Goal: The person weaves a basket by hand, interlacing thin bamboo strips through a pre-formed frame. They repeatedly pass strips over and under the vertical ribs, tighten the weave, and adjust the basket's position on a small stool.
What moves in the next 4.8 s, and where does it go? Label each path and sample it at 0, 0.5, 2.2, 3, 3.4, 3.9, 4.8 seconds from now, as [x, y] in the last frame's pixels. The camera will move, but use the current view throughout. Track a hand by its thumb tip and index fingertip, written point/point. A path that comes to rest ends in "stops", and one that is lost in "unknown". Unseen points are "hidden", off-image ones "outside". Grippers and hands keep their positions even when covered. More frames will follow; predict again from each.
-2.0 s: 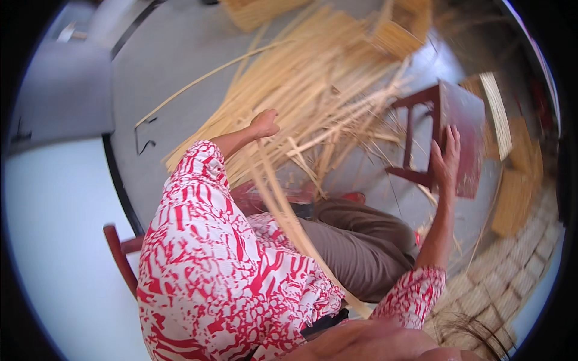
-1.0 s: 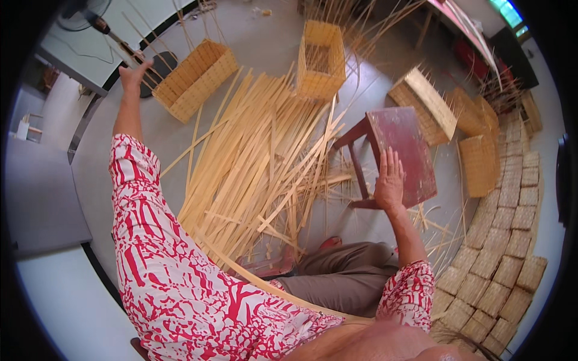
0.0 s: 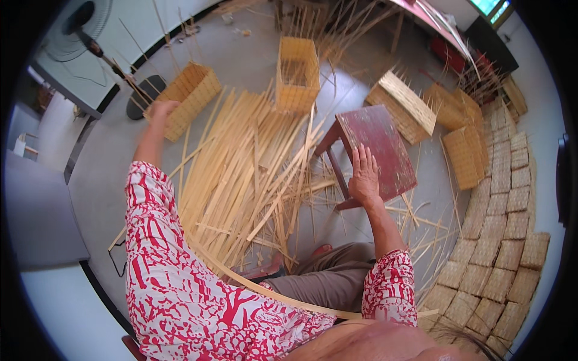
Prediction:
unfinished rectangular bamboo basket with upright ribs: [190, 97] [175, 103] stops
left hand: [150, 106]/[143, 110] [309, 78]/[300, 68] [328, 67]/[321, 68] [326, 77]/[323, 78] [314, 80]/[310, 81] [311, 91]/[307, 92] [232, 126]/[224, 123]
right hand: [341, 173]/[342, 144] [334, 169]/[334, 148] [332, 199]/[332, 188] [332, 199]/[332, 188] [332, 199]/[333, 189] [333, 200]/[332, 188] [360, 189]/[365, 169]

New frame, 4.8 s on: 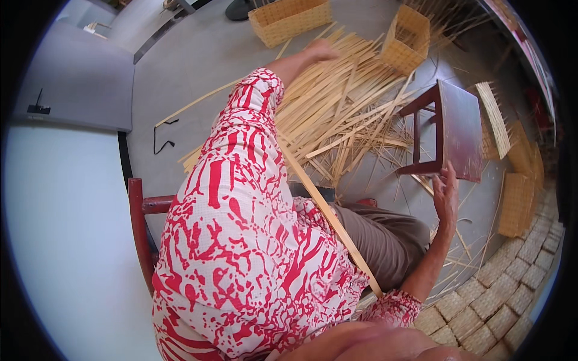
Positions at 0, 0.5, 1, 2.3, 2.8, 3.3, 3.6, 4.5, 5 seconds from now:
unfinished rectangular bamboo basket with upright ribs: [291, 21] [291, 21] [291, 21] [388, 77] [485, 134] hidden hidden [461, 172] [461, 172]
pair of long pale bamboo strips: [327, 212] [327, 212] [327, 212] [327, 212] [327, 212] [327, 212] [349, 240] [225, 71] hidden
left hand: [340, 58]/[330, 52] outside outside unknown
right hand: [437, 179]/[448, 164] [437, 162]/[457, 148] [442, 176]/[457, 154] [407, 124]/[393, 117] [442, 132]/[437, 133] [468, 153]/[460, 144] [482, 211]/[477, 199] [403, 290]/[401, 284] [330, 292]/[320, 286]

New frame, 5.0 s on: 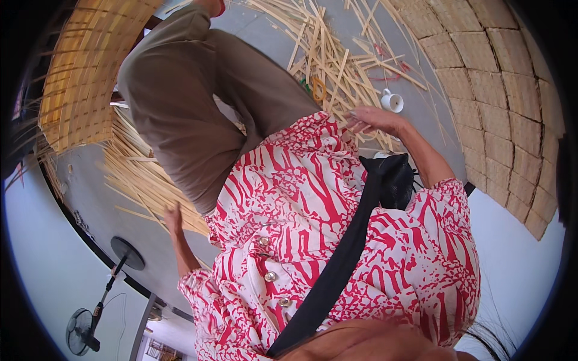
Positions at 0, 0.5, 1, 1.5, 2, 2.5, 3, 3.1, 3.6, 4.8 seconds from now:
left hand: [175, 196]/[171, 200] [276, 308]/[290, 311] [189, 332]/[209, 337] [157, 350]/outside [138, 354]/outside [181, 325]/[198, 348] [167, 357]/[194, 358] [190, 324]/[224, 325] [345, 191]/[378, 140] [345, 213]/[381, 162]
right hand: [354, 112]/[347, 118] [354, 169]/[347, 181] [364, 180]/[359, 190] [375, 191]/[367, 188] [368, 184]/[360, 191] [361, 182]/[352, 189] [354, 154]/[347, 162] [350, 150]/[345, 158] [340, 40]/[340, 42] outside

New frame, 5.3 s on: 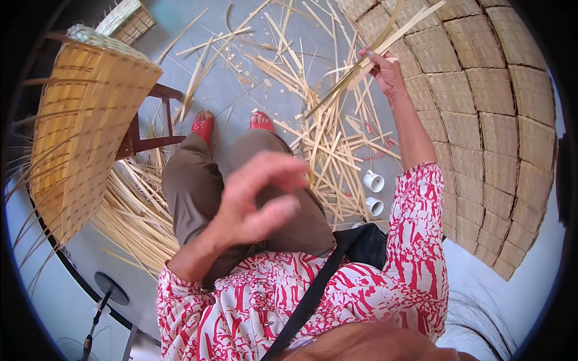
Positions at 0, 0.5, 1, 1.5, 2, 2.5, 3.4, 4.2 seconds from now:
small bunch of short bamboo strips: [377, 51] [328, 35] [317, 45] [316, 54] [249, 60] [166, 84] [170, 85] [184, 85]
greenish bamboo strip: [352, 72] [293, 52] [273, 27] [192, 39] [175, 71] [160, 105] [157, 113] [177, 109]
loose bundle of bamboo offcuts: [330, 140] [330, 140] [330, 140] [330, 140] [330, 140] [330, 140] [331, 163] [350, 97]
left hand: [290, 198]/[296, 159] [259, 92]/[259, 85] [239, 81]/[241, 82] [200, 50]/[203, 47] [236, 48]/[239, 51] [138, 59]/[150, 56] [148, 60]/[158, 59] [163, 53]/[172, 58]
right hand: [365, 49]/[363, 44] [327, 34]/[320, 24] [307, 52]/[299, 44] [304, 59]/[296, 60] [249, 94]/[240, 66] [352, 167]/[351, 167] [325, 175]/[332, 172] [337, 103]/[333, 100]

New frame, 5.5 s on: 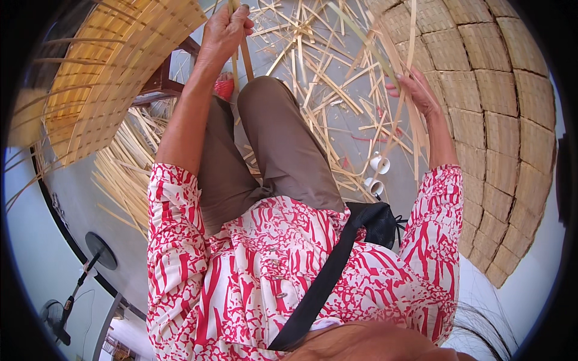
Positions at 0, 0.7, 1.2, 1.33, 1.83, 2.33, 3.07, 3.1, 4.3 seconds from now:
small bunch of short bamboo strips: [244, 45] [233, 38] [202, 84] [242, 141] [246, 176] [216, 153] [233, 192] stops
greenish bamboo strip: [235, 59] [229, 57] [236, 123] [239, 142] [203, 161] [175, 176] [206, 246] stops
loose bundle of bamboo offcuts: [397, 72] [389, 31] [501, 56] [404, 71] [263, 150] [230, 175] [269, 197] stops
left hand: [245, 8]/[247, 18] [239, 4]/[243, 4] [234, 68]/[244, 73] [246, 144]/[249, 142] [251, 183]/[246, 160] [255, 167]/[249, 138] [209, 222]/[202, 219] [214, 224]/[208, 221] [161, 135]/[160, 122]
right hand: [397, 73]/[395, 64] [397, 14]/[388, 10] [485, 38]/[470, 21] [407, 66]/[381, 43] [292, 138]/[283, 137] [268, 160]/[243, 151] [262, 103]/[263, 103] [260, 98]/[263, 99] [319, 86]/[314, 92]

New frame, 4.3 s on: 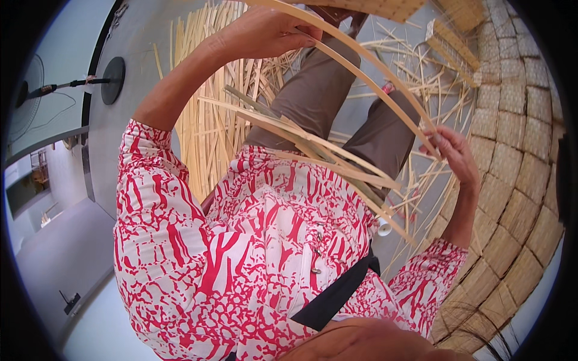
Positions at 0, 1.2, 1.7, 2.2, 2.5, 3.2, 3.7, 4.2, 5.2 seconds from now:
unfinished rectangular bamboo basket with upright ribs: [379, 7] [379, 7] [379, 7] [379, 7] [379, 7] outside outside outside outside
pair of long tan bamboo strips: [375, 77] [368, 53] [382, 52] [384, 49] [382, 44] [526, 94] outside outside outside
left hand: [309, 42]/[316, 34] outside [358, 6]/[370, 9] [358, 0]/[371, 3] outside unknown
right hand: [435, 135]/[424, 136] [428, 147]/[418, 151] [427, 138]/[416, 138] [429, 139]/[419, 139] [440, 125]/[433, 120] [490, 117]/[488, 108] [471, 15]/[464, 11] outside outside

